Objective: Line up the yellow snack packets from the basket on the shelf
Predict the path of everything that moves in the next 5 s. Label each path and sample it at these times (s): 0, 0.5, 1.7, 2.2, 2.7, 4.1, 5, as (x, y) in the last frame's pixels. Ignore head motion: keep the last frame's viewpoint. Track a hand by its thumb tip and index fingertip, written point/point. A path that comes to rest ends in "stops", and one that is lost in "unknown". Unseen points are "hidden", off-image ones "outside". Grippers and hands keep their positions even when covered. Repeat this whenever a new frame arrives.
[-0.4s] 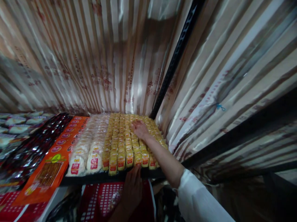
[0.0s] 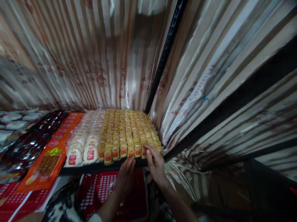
left hand: (130, 171)/(135, 161) (138, 164)/(141, 154) (136, 164)/(140, 154) (135, 166)/(141, 158) (136, 165)/(142, 160) (144, 165)/(148, 155) (146, 168)/(149, 160)
right hand: (147, 151)/(143, 146) (144, 151)/(140, 144) (130, 122)/(130, 123) (155, 166)/(150, 156) (160, 182)/(155, 174) (140, 130)/(138, 127) (152, 164)/(150, 153)

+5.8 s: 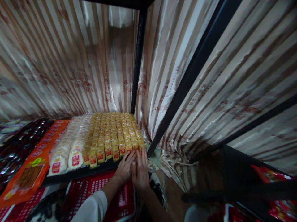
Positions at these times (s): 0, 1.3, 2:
left hand: (136, 166)/(139, 157) (140, 165)/(145, 158) (141, 166)/(146, 159)
right hand: (134, 163)/(137, 150) (130, 133)/(136, 127) (126, 124)/(130, 121)

